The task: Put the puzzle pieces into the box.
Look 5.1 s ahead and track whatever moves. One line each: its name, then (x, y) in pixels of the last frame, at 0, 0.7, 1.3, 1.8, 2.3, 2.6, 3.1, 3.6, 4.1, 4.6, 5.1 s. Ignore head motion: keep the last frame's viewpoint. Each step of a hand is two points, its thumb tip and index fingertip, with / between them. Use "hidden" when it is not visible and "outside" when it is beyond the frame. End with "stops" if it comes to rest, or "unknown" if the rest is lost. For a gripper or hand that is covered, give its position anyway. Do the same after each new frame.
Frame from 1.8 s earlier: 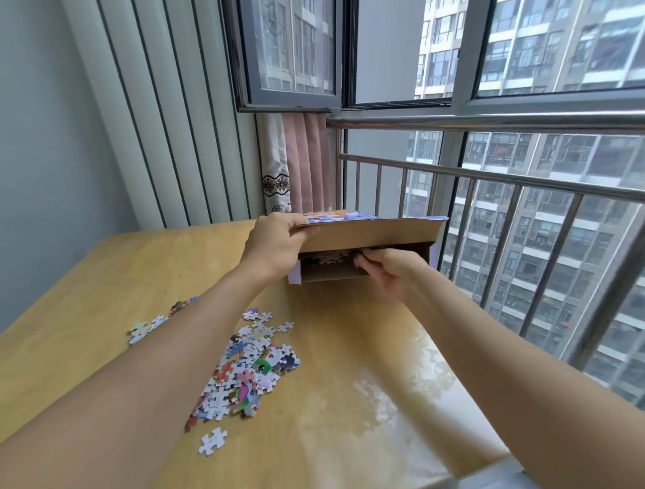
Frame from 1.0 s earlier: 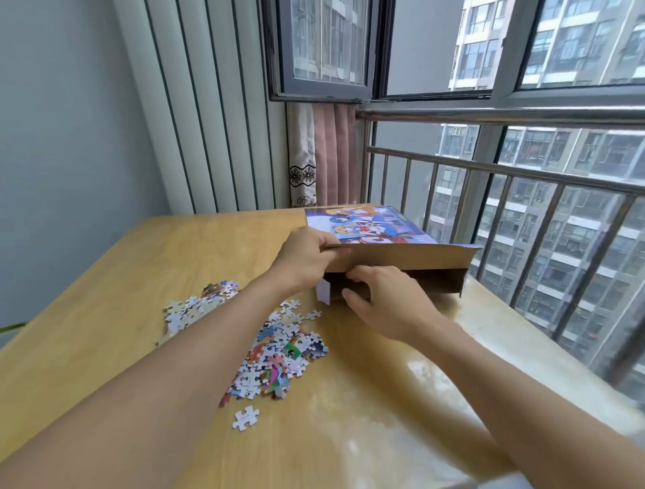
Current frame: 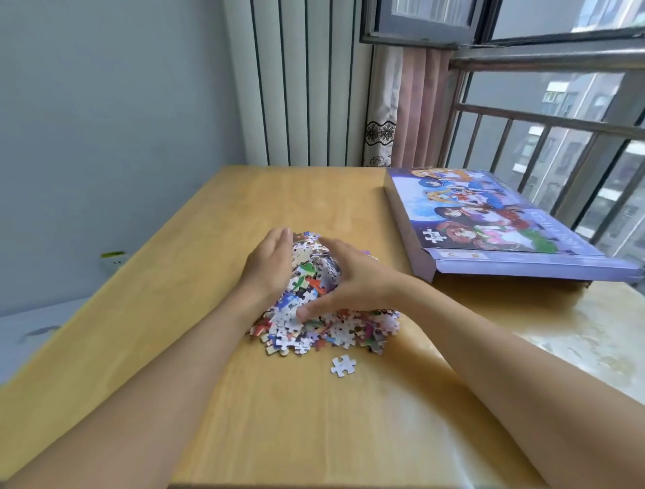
purple jigsaw puzzle box: (479, 222) (479, 222) (479, 222) (479, 222) (479, 222) (479, 222) (479, 222) (496, 205) (506, 194) (513, 190) (509, 125)
pile of puzzle pieces: (317, 297) (326, 304) (329, 310) stops
handful of puzzle pieces: hidden (310, 257) (344, 237) (347, 247) (352, 243) (367, 232) (470, 217) (515, 240) (491, 205) (497, 206) hidden
left hand: (288, 228)/(291, 227) (280, 210)/(290, 210) (333, 235)/(323, 215) (350, 257)/(339, 225) (347, 247)/(328, 214) (326, 220)/(323, 213) (441, 277)/(433, 221) (488, 176)/(482, 178) (503, 147)/(494, 159) (503, 139)/(500, 144) (502, 73)/(481, 56)
right hand: (299, 315)/(320, 236) (300, 283)/(307, 249) (334, 224)/(340, 219) (339, 223)/(334, 234) (333, 239)/(335, 236) (360, 217)/(360, 223) (466, 192)/(460, 199) (513, 220)/(503, 226) (575, 174)/(538, 175) (547, 159)/(521, 184) (546, 121)/(537, 125)

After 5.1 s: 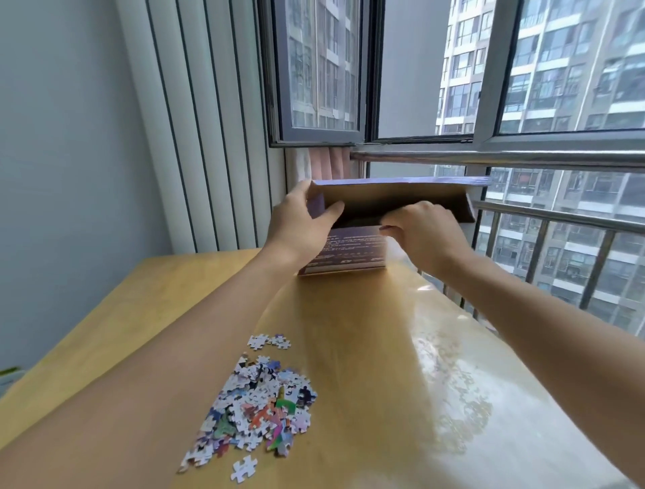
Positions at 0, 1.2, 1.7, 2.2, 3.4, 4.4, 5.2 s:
purple jigsaw puzzle box: (378, 217) (376, 291) stops
handful of puzzle pieces: hidden hidden hidden hidden (207, 359) (235, 319) (259, 323)
left hand: (341, 198)/(328, 185) (308, 324)/(313, 310) (196, 339)/(189, 330) (169, 361)/(193, 335) (177, 359)/(188, 335) (195, 320)/(201, 318) (227, 308)/(237, 305)
right hand: (386, 223)/(382, 225) (297, 355)/(290, 336) (228, 359)/(247, 343) (186, 350)/(203, 333) (195, 383)/(192, 352) (224, 323)/(227, 328) (250, 317)/(243, 328)

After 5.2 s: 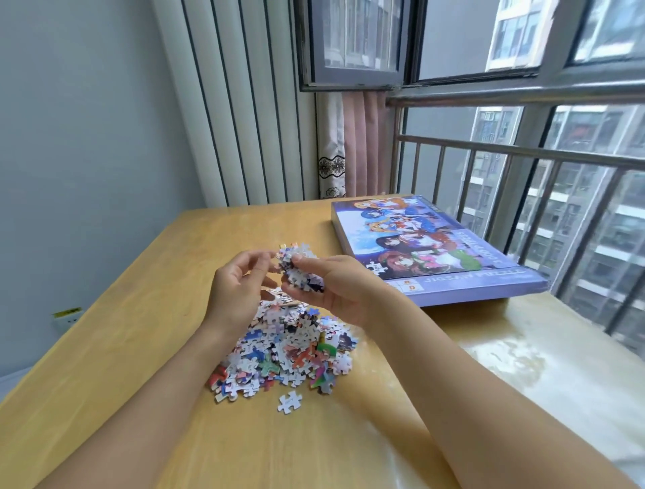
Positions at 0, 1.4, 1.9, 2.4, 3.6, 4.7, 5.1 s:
purple jigsaw puzzle box: (418, 245) (440, 224) (441, 217) (440, 221) (400, 249) stops
handful of puzzle pieces: (299, 268) (444, 242) (421, 237) hidden hidden hidden hidden
handful of puzzle pieces: hidden hidden hidden hidden (294, 312) (297, 269) (352, 243)
left hand: (267, 254)/(276, 251) (379, 207)/(385, 203) (379, 196)/(384, 192) (377, 206)/(383, 202) (247, 279)/(255, 276) (261, 286)/(265, 276) (341, 296)/(334, 259)
right hand: (291, 262)/(284, 274) (436, 238)/(429, 241) (451, 240)/(450, 236) (417, 283)/(414, 244) (276, 345)/(285, 298) (289, 274)/(289, 273) (348, 245)/(344, 247)

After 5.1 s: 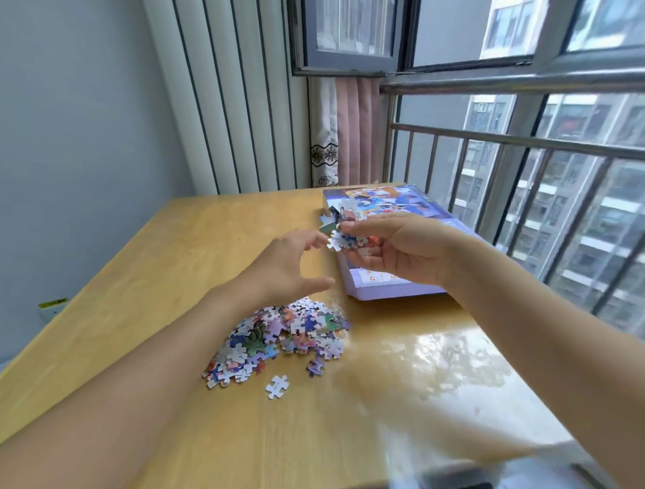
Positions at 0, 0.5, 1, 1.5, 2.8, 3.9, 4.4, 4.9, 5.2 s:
purple jigsaw puzzle box: (398, 217) (437, 212) (430, 195) (424, 198) (418, 213) (408, 231) stops
pile of puzzle pieces: (277, 338) (277, 338) (277, 338) (277, 338) (277, 338) (268, 325) (263, 328) (268, 326) (274, 330)
handful of puzzle pieces: (346, 228) (415, 239) (432, 225) (412, 213) hidden hidden hidden hidden hidden
left hand: (335, 282)/(327, 245) (378, 211)/(373, 213) (376, 178)/(376, 176) (373, 180)/(372, 179) (369, 199)/(370, 189) (255, 279)/(256, 272) (226, 259)/(244, 256) (211, 250)/(234, 249) (203, 248)/(234, 246)
right hand: (342, 230)/(337, 231) (414, 247)/(404, 247) (419, 216)/(415, 226) (419, 208)/(414, 197) (383, 274)/(370, 233) (284, 333)/(284, 275) (257, 345)/(251, 275) (251, 330)/(250, 290) (243, 319)/(249, 285)

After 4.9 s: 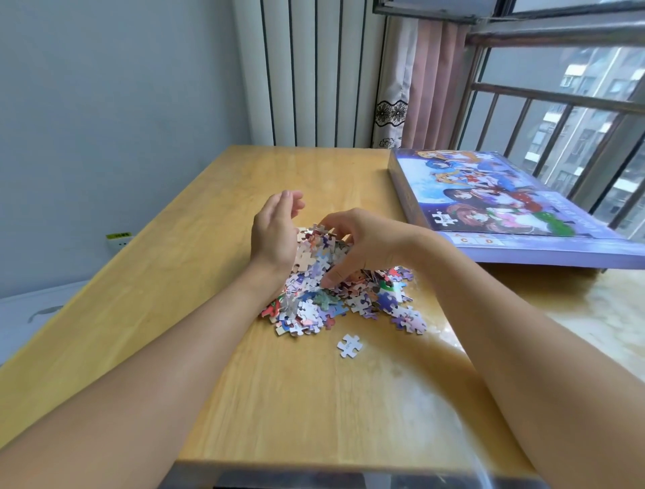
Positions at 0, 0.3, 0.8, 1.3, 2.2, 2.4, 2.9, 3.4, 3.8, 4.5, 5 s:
purple jigsaw puzzle box: (489, 206) (489, 206) (489, 206) (489, 206) (489, 206) (489, 206) (489, 206) (505, 180) (507, 182) (511, 183) (511, 177)
pile of puzzle pieces: (328, 284) (334, 288) (336, 294) (351, 293) stops
handful of puzzle pieces: (322, 250) (320, 246) (314, 250) (347, 225) (363, 219) (387, 214) (481, 198) (511, 213) (514, 197) (498, 192) (502, 192)
left hand: (284, 194)/(305, 196) (276, 190)/(307, 193) (268, 181)/(305, 183) (325, 205)/(327, 202) (315, 200)/(323, 199) (332, 215)/(336, 207) (448, 242)/(428, 248) (481, 147)/(475, 142) (478, 145)/(474, 142) (485, 141)/(482, 137) (482, 134)/(479, 130)
right hand: (320, 283)/(318, 243) (313, 271)/(316, 238) (299, 270)/(312, 245) (331, 218)/(340, 211) (348, 197)/(355, 205) (380, 185)/(375, 197) (481, 166)/(467, 179) (516, 179)/(500, 190) (533, 175)/(513, 183) (618, 138)/(537, 154) (553, 184)/(549, 175)

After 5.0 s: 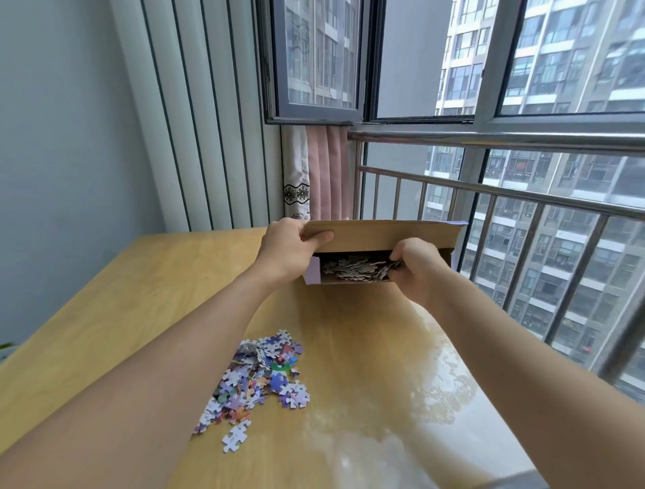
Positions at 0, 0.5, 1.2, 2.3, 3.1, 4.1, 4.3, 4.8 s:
purple jigsaw puzzle box: (380, 248) (378, 245) (379, 248) (375, 246) (364, 269) (348, 280) stops
pile of puzzle pieces: (254, 378) (254, 378) (254, 378) (254, 378) (254, 378) (222, 376) (216, 378) (224, 379)
left hand: (329, 232)/(330, 227) (326, 228)/(327, 223) (326, 232)/(327, 228) (321, 230)/(322, 225) (323, 290)/(326, 297) (218, 309)/(232, 312) (211, 302)/(229, 305) (208, 297)/(229, 298)
right hand: (391, 260)/(389, 253) (406, 266)/(396, 271) (334, 269)/(333, 263) (368, 285)/(368, 256) (330, 302)/(317, 304) (223, 410)/(246, 320) (218, 397)/(231, 336) (220, 386)/(223, 341)

